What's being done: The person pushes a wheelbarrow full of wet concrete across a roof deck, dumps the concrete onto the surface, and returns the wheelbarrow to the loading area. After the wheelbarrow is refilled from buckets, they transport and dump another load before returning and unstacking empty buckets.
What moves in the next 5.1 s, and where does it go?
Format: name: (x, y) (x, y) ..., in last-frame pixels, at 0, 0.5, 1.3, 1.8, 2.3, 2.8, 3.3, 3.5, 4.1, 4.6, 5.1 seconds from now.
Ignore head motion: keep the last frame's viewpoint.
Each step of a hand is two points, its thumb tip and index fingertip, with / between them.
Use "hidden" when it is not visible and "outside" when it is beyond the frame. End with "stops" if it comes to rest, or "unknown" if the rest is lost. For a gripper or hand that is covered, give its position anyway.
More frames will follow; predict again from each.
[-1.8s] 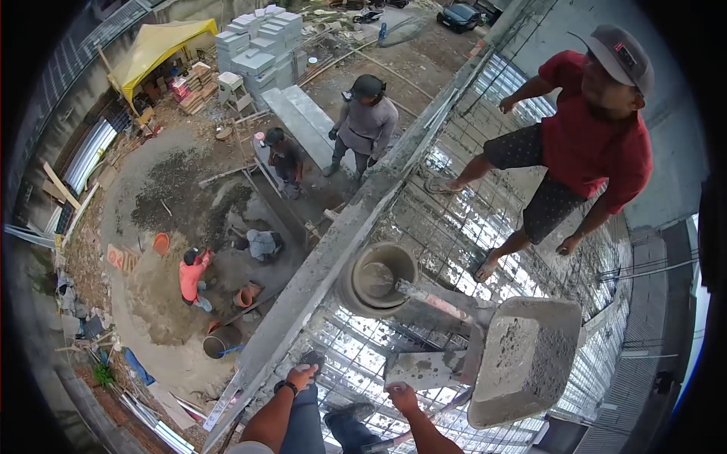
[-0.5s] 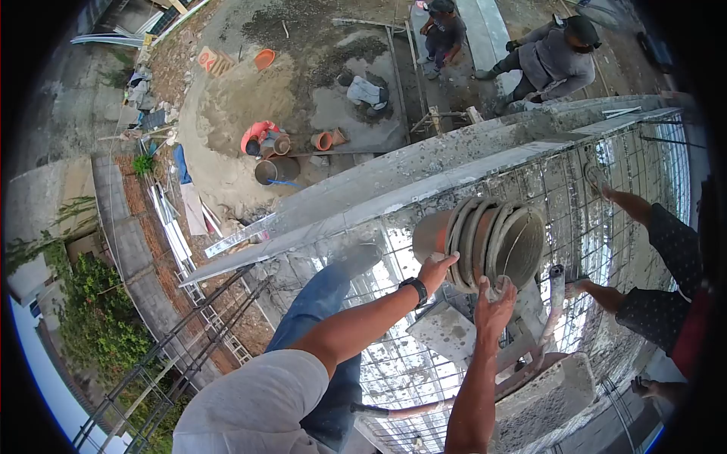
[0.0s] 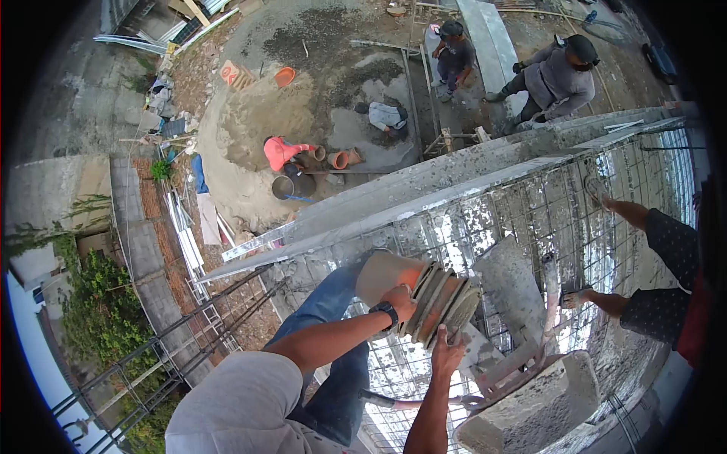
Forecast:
stack of cement-coated orange buckets: (418, 297) (421, 355) (316, 307) (288, 287) (288, 287) (283, 275) (145, 165) (131, 143) (253, 155) stops
left hand: (414, 303)/(405, 295) (407, 351)/(402, 337) (320, 319)/(318, 309) (294, 302)/(293, 292) (298, 303)/(295, 291) (289, 281)/(288, 270) (152, 165)/(152, 160) (127, 165)/(125, 164) (273, 304)/(270, 293) (220, 292)/(220, 276) (271, 388)/(266, 363)
right hand: (443, 327)/(455, 329) (425, 389)/(443, 383) (343, 359)/(360, 361) (308, 341)/(336, 339) (308, 345)/(331, 345) (292, 326)/(326, 322) (119, 200)/(145, 176) (137, 174)/(157, 150) (425, 346)/(433, 345) (318, 383)/(324, 378) outside/(432, 452)

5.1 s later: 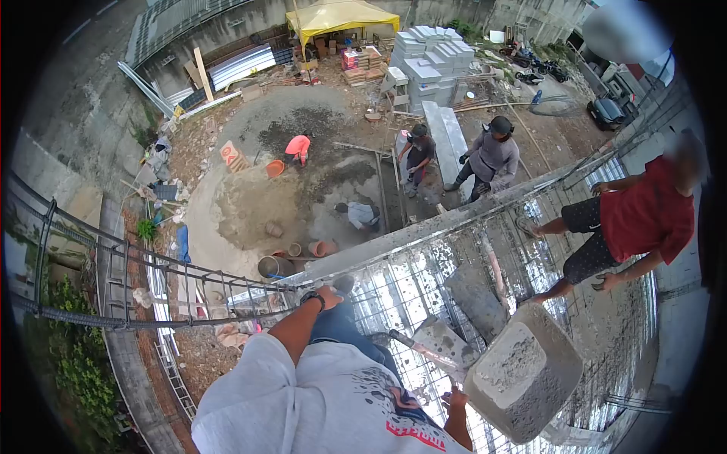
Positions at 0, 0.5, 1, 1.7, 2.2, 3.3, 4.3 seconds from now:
left hand: (342, 299)/(334, 292) (358, 288)/(349, 281) (331, 250)/(328, 249) (346, 233)/(345, 229) (351, 236)/(347, 231) (350, 233)/(348, 226) (347, 240)/(345, 234)
right hand: (452, 386)/(449, 390) (422, 383)/(418, 385) (440, 330)/(437, 333) (416, 344)/(414, 348) (419, 337)/(416, 340) (421, 322)/(420, 326) (431, 313)/(428, 317)

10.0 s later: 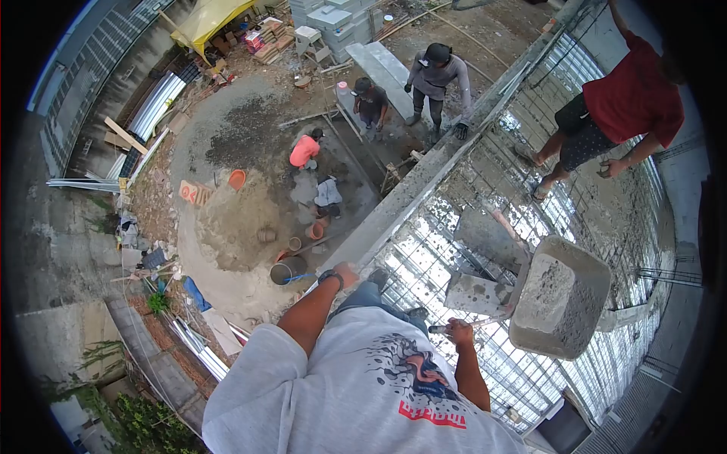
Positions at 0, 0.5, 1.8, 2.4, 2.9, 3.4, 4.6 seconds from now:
right hand: (451, 319)/(449, 321) (450, 319)/(448, 321) (451, 318)/(450, 321) (450, 319)/(449, 321) (450, 321)/(447, 324) (450, 324)/(448, 326) (445, 334)/(443, 337)

